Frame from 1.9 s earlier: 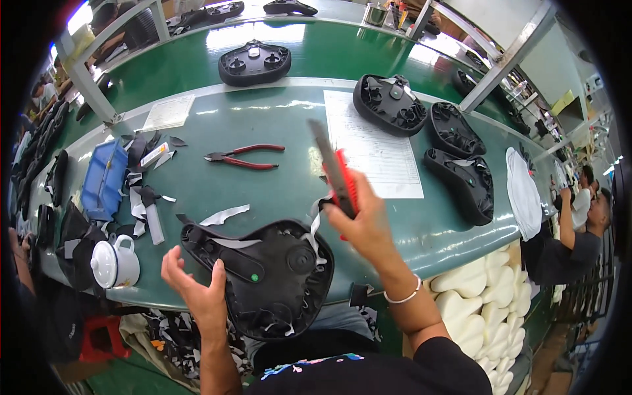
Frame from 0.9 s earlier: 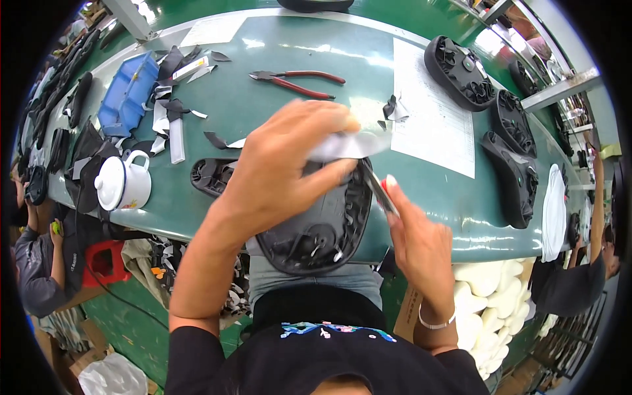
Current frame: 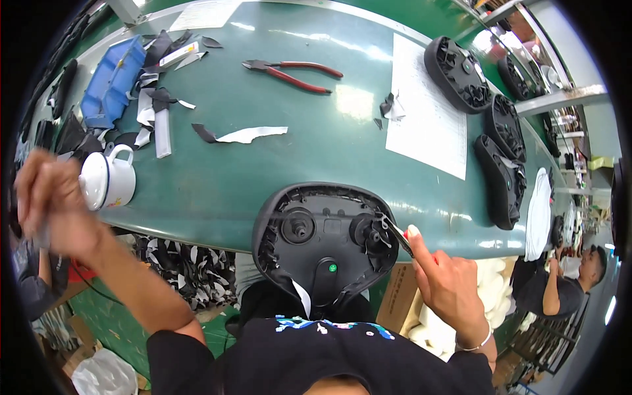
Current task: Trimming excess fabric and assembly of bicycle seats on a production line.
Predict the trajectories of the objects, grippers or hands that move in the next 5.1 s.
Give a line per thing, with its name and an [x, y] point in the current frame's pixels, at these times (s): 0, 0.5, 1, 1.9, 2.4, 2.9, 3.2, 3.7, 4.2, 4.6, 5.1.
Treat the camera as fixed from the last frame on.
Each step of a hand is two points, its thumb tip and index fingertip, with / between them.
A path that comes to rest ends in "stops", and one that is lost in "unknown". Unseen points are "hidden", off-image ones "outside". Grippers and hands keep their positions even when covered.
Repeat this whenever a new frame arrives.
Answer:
red utility knife: [403, 240] [387, 231] [406, 261] [402, 211] [403, 189] [414, 229] [406, 141] [409, 197] [376, 199] [374, 178] [401, 173]
black bicycle seat: [458, 76] [458, 76] [458, 76] [337, 151] [301, 175] [291, 205] [285, 209] [295, 205] [299, 202] [298, 202] [334, 235]
black and white fabric strip: [41, 229] [301, 105] [320, 56] hidden hidden hidden hidden hidden hidden hidden hidden
black and white fabric strip: hidden hidden hidden hidden [361, 194] [350, 204] [368, 181] [327, 155] [287, 121] [325, 144] [234, 202]
left hand: [37, 195]/[37, 195] [310, 52]/[325, 66] [252, 156]/[246, 125] [307, 106]/[318, 111] [315, 120]/[310, 124] [255, 174]/[258, 144] [229, 197]/[208, 176] [345, 172]/[327, 172] [326, 138]/[323, 139] [320, 144]/[316, 130] [254, 190]/[290, 195]
right hand: [422, 263]/[409, 227] [408, 261]/[394, 226] [387, 273]/[405, 247] [387, 225]/[389, 204] [403, 208]/[388, 172] [382, 245]/[405, 208] [389, 165]/[405, 126] [401, 216]/[414, 171] [386, 229]/[384, 190] [391, 202]/[381, 165] [403, 184]/[375, 169]

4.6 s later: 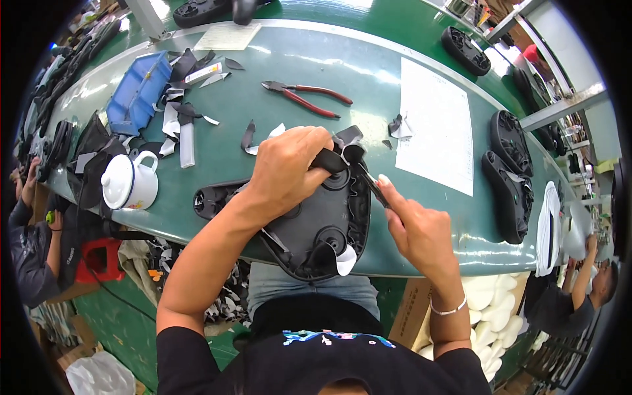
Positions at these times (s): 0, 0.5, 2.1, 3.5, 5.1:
red utility knife: [378, 192] [403, 186] [419, 276] [417, 34] [396, 263]
black bicycle seat: [306, 217] [340, 247] [332, 243] stops
black bicycle seat: [465, 50] [465, 50] [465, 50] [398, 13] [310, 208]
black and white fabric strip: [331, 160] [246, 212] [178, 97] hidden hidden
left hand: [326, 160]/[322, 147] [265, 201]/[298, 208] [198, 95]/[205, 117] [368, 145]/[363, 146] [277, 157]/[280, 153]
right hand: [395, 215]/[384, 179] [406, 196]/[378, 183] [396, 289]/[424, 260] [407, 30]/[410, 30] [386, 275]/[400, 239]

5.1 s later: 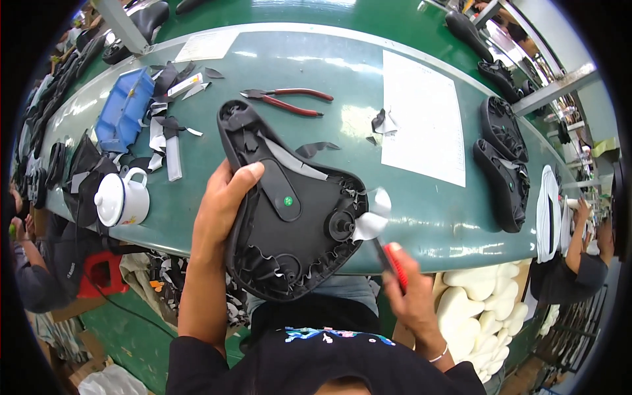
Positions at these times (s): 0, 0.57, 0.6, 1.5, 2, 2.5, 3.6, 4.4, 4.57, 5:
red utility knife: [391, 264] [380, 158] [386, 164] [378, 192] [382, 198] [407, 245] [381, 222] [386, 195] [447, 140] [424, 29]
black bicycle seat: [291, 217] [311, 238] [311, 237] [309, 210] [325, 261] [330, 260] [307, 194] [309, 220] [298, 207] [267, 0]
black and white fabric strip: [367, 226] [356, 196] [355, 194] [333, 143] [278, 229] [342, 231] hidden hidden hidden hidden
left hand: [262, 165]/[267, 159] [327, 203]/[303, 202] [335, 200]/[310, 201] [335, 137]/[318, 137] [252, 255]/[274, 279] [310, 202]/[298, 192] [293, 223]/[250, 163] [316, 267]/[281, 224] [268, 204]/[276, 178] [370, 143]/[371, 128]
right hand: [381, 275]/[394, 239] [374, 186]/[386, 140] [378, 192]/[392, 144] [393, 229]/[387, 190] [403, 198]/[362, 195] [425, 267]/[409, 232] [385, 248]/[388, 211] [372, 221]/[393, 178] [416, 152]/[425, 135] [411, 37]/[417, 31]

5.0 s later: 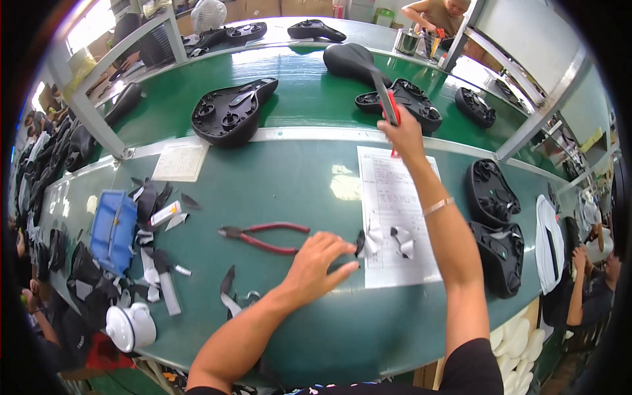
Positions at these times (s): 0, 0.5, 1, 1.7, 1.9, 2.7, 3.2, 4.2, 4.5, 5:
red utility knife: [389, 109] [354, 71] [434, 135] [397, 132] [401, 172] outside outside [362, 323] [368, 345] [352, 359]
black bicycle seat: [354, 63] [335, 57] [371, 110] [277, 311] [273, 309] [274, 320] [247, 351] [279, 343] [267, 337] [276, 342]
black bicycle seat: [407, 104] [407, 104] [407, 104] [406, 117] [396, 146] [395, 175] stops
left hand: [346, 266]/[345, 251] [355, 272]/[351, 262] [341, 253]/[328, 230] [207, 281]/[224, 264] [220, 302]/[233, 283] [223, 317]/[244, 297] [202, 344]/[218, 326] [218, 322]/[237, 308] [225, 311]/[237, 300] [238, 321]/[243, 310]
right hand: [376, 122]/[382, 112] [359, 84]/[366, 72] [415, 151]/[424, 144] [385, 142]/[410, 137] [396, 191]/[410, 178] unknown

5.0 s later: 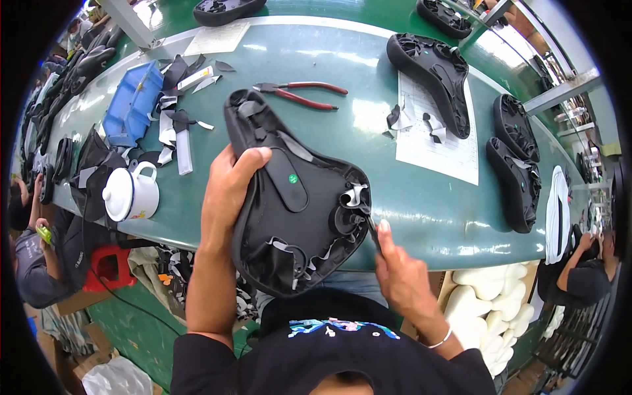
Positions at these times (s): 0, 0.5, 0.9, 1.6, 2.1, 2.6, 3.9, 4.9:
red utility knife: [376, 237] [419, 157] [419, 175] [373, 182] [387, 190] [410, 247] [376, 3] [398, 204]
black bicycle seat: [296, 205] [292, 217] [306, 216] [310, 197] [323, 268] [335, 265] outside outside
black bicycle seat: [443, 17] [443, 17] [443, 17] [443, 17] [443, 17] [443, 17] [443, 17] [289, 161]
black and white fabric strip: [354, 197] [372, 174] [333, 165] [320, 132] [284, 239] [342, 219] [277, 178] [251, 136]
left hand: [265, 152]/[270, 153] [231, 198]/[212, 184] [349, 174]/[333, 171] [310, 132]/[305, 123] [229, 247]/[267, 277] [293, 220]/[282, 198] [332, 177]/[333, 152] [260, 116]/[276, 117]
right hand: [382, 263]/[378, 227] [393, 181]/[416, 135] [404, 202]/[421, 150] [391, 209]/[385, 167] [402, 196]/[362, 189] [435, 274]/[420, 238] [361, 2]/[365, 0] [397, 213]/[398, 187]

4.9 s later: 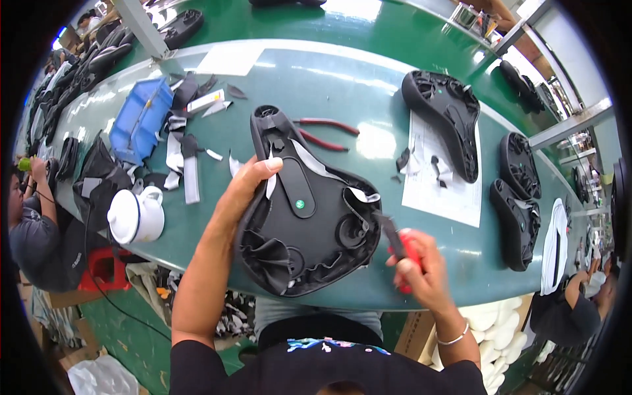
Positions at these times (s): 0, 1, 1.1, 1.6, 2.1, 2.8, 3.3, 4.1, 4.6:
red utility knife: [401, 252] [376, 227] [413, 196] [412, 246] [385, 264] [379, 253] [379, 232] [406, 292] [398, 330]
black bicycle seat: [304, 217] [296, 275] [296, 267] [315, 267] [313, 272] [299, 254] [311, 229] [331, 309] [343, 302]
black and white fabric strip: [361, 199] [356, 231] [375, 225] [343, 248] [330, 235] [324, 191] [339, 180] [303, 263] [231, 226]
left hand: [276, 162]/[290, 159] [259, 234]/[263, 208] [254, 238]/[250, 212] [348, 258]/[337, 251] [317, 224]/[324, 230] [309, 146]/[306, 181] [338, 185]/[327, 177] [286, 264]/[283, 238] [143, 180]/[164, 221]
right hand: [399, 261]/[402, 235] [370, 245]/[394, 197] [390, 217]/[407, 175] [412, 264]/[415, 225] [394, 292]/[395, 256] [382, 284]/[389, 244] [397, 256]/[387, 220] [427, 309]/[409, 284] [399, 343]/[407, 314]

